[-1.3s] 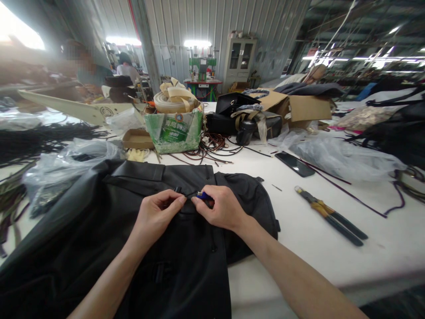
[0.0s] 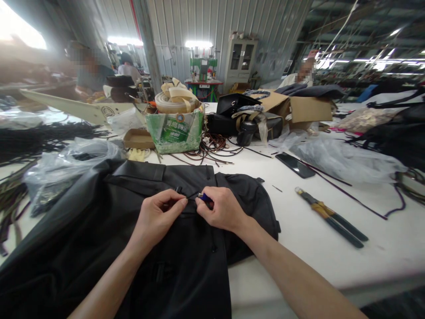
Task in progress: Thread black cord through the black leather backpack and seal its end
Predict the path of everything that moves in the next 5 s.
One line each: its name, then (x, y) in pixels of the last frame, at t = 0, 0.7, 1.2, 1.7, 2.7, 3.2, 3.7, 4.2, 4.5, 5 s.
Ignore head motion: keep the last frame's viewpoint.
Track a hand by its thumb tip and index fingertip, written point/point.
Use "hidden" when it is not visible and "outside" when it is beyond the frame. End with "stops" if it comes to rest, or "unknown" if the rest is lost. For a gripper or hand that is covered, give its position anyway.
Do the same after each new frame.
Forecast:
blue lighter: (206, 198) (207, 198) (207, 198) (206, 199) (211, 195) (212, 197) (211, 196) (211, 201) (222, 179) (207, 197)
black cord: (191, 198) (191, 197) (191, 197) (190, 198) (186, 197) (190, 200) (189, 199) (190, 203) (186, 197) (180, 195)
left hand: (187, 201)/(186, 203) (187, 199)/(186, 207) (187, 198)/(185, 210) (187, 198)/(185, 211) (187, 197)/(184, 208) (187, 199)/(183, 211) (187, 199)/(184, 212) (186, 200)/(185, 214) (187, 195)/(186, 204) (184, 196)/(184, 187)
right hand: (199, 200)/(210, 206) (196, 201)/(209, 206) (199, 201)/(210, 206) (197, 201)/(209, 206) (196, 201)/(197, 191) (194, 205)/(192, 190) (194, 207)/(194, 183) (199, 200)/(194, 200) (205, 186)/(209, 175) (191, 212)/(202, 202)

